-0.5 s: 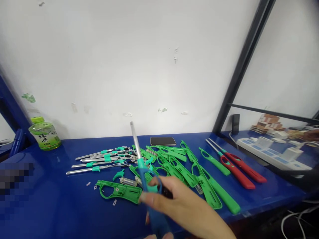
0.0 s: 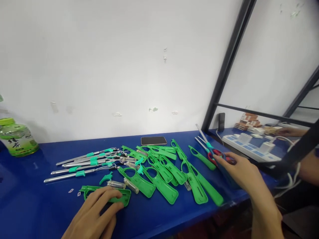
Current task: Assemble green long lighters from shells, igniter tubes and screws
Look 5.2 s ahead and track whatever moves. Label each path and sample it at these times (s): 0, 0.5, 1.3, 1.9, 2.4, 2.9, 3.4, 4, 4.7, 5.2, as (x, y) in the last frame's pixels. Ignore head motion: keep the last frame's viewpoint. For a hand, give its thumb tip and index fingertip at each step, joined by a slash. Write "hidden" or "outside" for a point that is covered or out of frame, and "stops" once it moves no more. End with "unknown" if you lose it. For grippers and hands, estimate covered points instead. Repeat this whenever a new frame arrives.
blue long lighter: (218, 161) (214, 164) (210, 165) (213, 174) stops
green lighter shell half: (203, 159) (203, 159) (203, 159) (193, 163) (205, 149) hidden (168, 203) (135, 238) (131, 235) (122, 230)
metal igniter tube with teal collar: (80, 174) (80, 174) (80, 174) (80, 174) (80, 174) (80, 174) (80, 174) (81, 174) (74, 174) (73, 232)
small dark-handled screwdriver: (230, 160) hidden hidden hidden (212, 177) hidden hidden (163, 209) (159, 207) (152, 198)
left hand: (110, 210)/(125, 204) (115, 211)/(126, 208) (116, 210)/(126, 209) (116, 210)/(127, 209) (115, 211)/(126, 209) (115, 210)/(125, 207) (110, 204)/(124, 207) (72, 183)/(82, 170) (70, 178)/(76, 173) outside/(79, 226)
right hand: (215, 156)/(218, 159) (207, 155)/(209, 159) (205, 157)/(207, 156) (196, 164)/(200, 160) (199, 140)/(190, 149) (198, 147)/(179, 153) (164, 182)/(177, 195) (139, 236)/(166, 229) (139, 233)/(141, 220) (137, 223)/(144, 217)

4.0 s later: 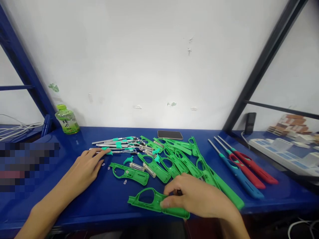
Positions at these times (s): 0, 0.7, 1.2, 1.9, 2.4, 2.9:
green lighter shell half: (159, 204) (154, 203) (146, 198) (146, 194) (153, 191) (153, 191)
green lighter shell half: (207, 174) (207, 174) (207, 174) (207, 174) (207, 174) (211, 181)
metal igniter tube with teal collar: (109, 153) (105, 152) (107, 192) (107, 196) (108, 198) (119, 199)
small dark-handled screwdriver: (178, 193) (174, 191) (167, 183) (168, 183) hidden hidden
left hand: (103, 159)/(110, 151) (103, 154)/(106, 151) (100, 194)/(111, 189) (113, 197)/(116, 202) (119, 199)/(122, 200) (133, 199)/(138, 196)
right hand: (156, 208)/(180, 210) (156, 207)/(158, 198) (154, 199)/(160, 196) (154, 196)/(155, 193) (205, 162)/(208, 164) (204, 164)/(206, 169)

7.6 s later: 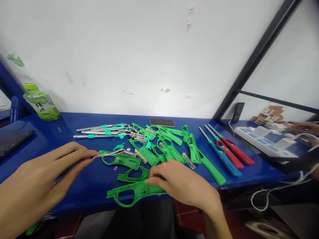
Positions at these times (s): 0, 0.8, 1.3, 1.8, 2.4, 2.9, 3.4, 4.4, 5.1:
green lighter shell half: (143, 191) (146, 176) (149, 179) (149, 180) (149, 180) (149, 180) (148, 181) (149, 178) (150, 178)
metal igniter tube with teal collar: (70, 167) (92, 166) (109, 178) (110, 176) stops
left hand: (91, 164)/(98, 157) (104, 166)/(113, 166) (122, 176)/(124, 179) (118, 174)/(129, 176) (121, 172)/(123, 178) (120, 171)/(125, 178) (121, 171)/(124, 179) (123, 171)/(126, 181) (130, 171)/(125, 179)
right hand: (147, 177)/(155, 191) (150, 166)/(151, 172) (153, 174)/(152, 173) (151, 174)/(152, 174) (152, 174)/(152, 174) (152, 174)/(152, 174) (148, 175)/(150, 176) (147, 163)/(148, 165) (148, 165)/(148, 167)

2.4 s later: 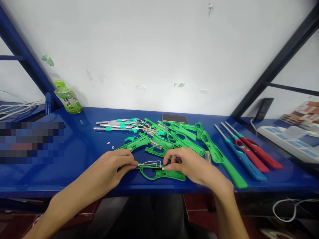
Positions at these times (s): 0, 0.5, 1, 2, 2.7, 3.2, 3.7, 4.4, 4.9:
left hand: (135, 163)/(138, 169) (135, 162)/(139, 169) (135, 162)/(138, 170) (137, 162)/(139, 171) (143, 163)/(139, 170) (138, 163)/(143, 168) (144, 164)/(143, 167) stops
right hand: (164, 168)/(165, 168) (164, 167)/(164, 168) (161, 168)/(163, 169) (160, 157)/(162, 159) (161, 159)/(161, 161) (161, 159)/(160, 162) (162, 156)/(161, 161) (161, 166)/(163, 164) (165, 172)/(163, 170)

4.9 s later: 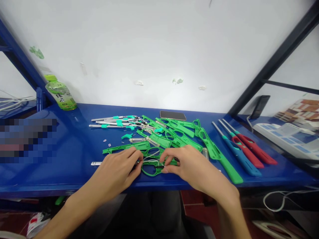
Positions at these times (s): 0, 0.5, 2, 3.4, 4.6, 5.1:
teal plastic trigger: (127, 136) (127, 136) (127, 136) (124, 136) (154, 167) (158, 167)
left hand: (140, 160)/(140, 164) (141, 160)/(141, 164) (152, 125)/(151, 120) (126, 135)/(121, 134) (143, 164)/(146, 168) (148, 162)/(151, 165)
right hand: (163, 169)/(161, 167) (164, 171)/(164, 175) stops

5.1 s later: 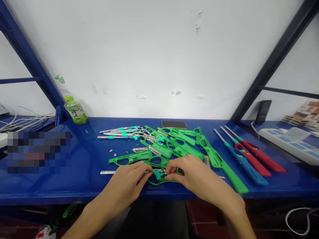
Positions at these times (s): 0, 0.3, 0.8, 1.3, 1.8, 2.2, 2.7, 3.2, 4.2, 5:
green lighter shell half: (164, 179) (164, 178) (165, 179) (167, 179) (166, 179) (167, 179) stops
teal plastic trigger: (158, 175) (158, 174) (160, 175) (161, 174) (161, 174) (161, 174) (162, 176) (164, 178) (164, 179) (162, 178)
left hand: (150, 171)/(153, 174) (150, 170)/(154, 173) (152, 170)/(156, 173) (153, 169)/(157, 171) (153, 170)/(156, 171) (151, 170)/(157, 171) (159, 182)/(160, 175) (158, 184)/(164, 177) (157, 186)/(162, 180) (156, 184)/(162, 175)
right hand: (165, 176)/(166, 181) (167, 176)/(167, 181) (168, 177)/(169, 180) (170, 178)/(171, 180) (170, 178)/(171, 179) (171, 178)/(171, 180) (171, 179)/(173, 185) (175, 178)/(172, 188) (176, 185)/(169, 186) (170, 174)/(168, 177)

